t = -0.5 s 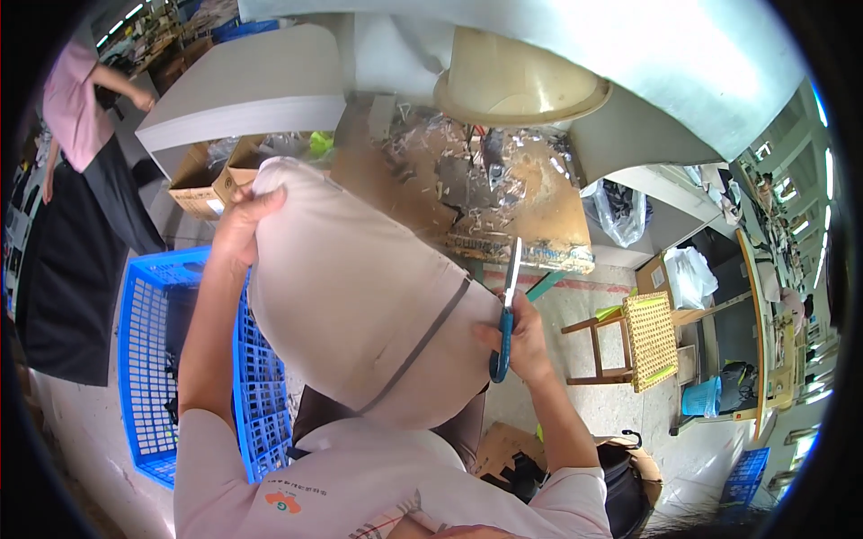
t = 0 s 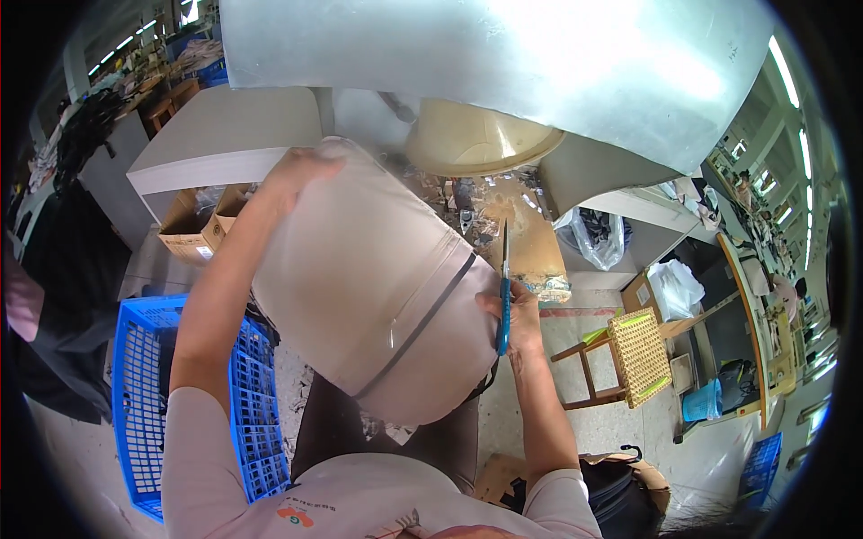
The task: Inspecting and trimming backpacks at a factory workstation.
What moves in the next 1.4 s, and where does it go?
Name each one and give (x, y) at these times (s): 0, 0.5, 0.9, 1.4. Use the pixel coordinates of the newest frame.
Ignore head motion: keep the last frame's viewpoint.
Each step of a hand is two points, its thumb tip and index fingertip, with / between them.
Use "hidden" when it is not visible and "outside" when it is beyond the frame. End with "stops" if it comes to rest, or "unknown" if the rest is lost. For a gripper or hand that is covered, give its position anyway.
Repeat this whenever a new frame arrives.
teal-handled scissors: (506, 287) (513, 296) (496, 270) (513, 284)
left hand: (344, 166)/(339, 163) (352, 172)/(349, 175) (309, 172)/(308, 173) (328, 183)/(319, 180)
right hand: (479, 299)/(489, 284) (487, 308)/(498, 290) (472, 284)/(478, 270) (489, 298)/(493, 276)

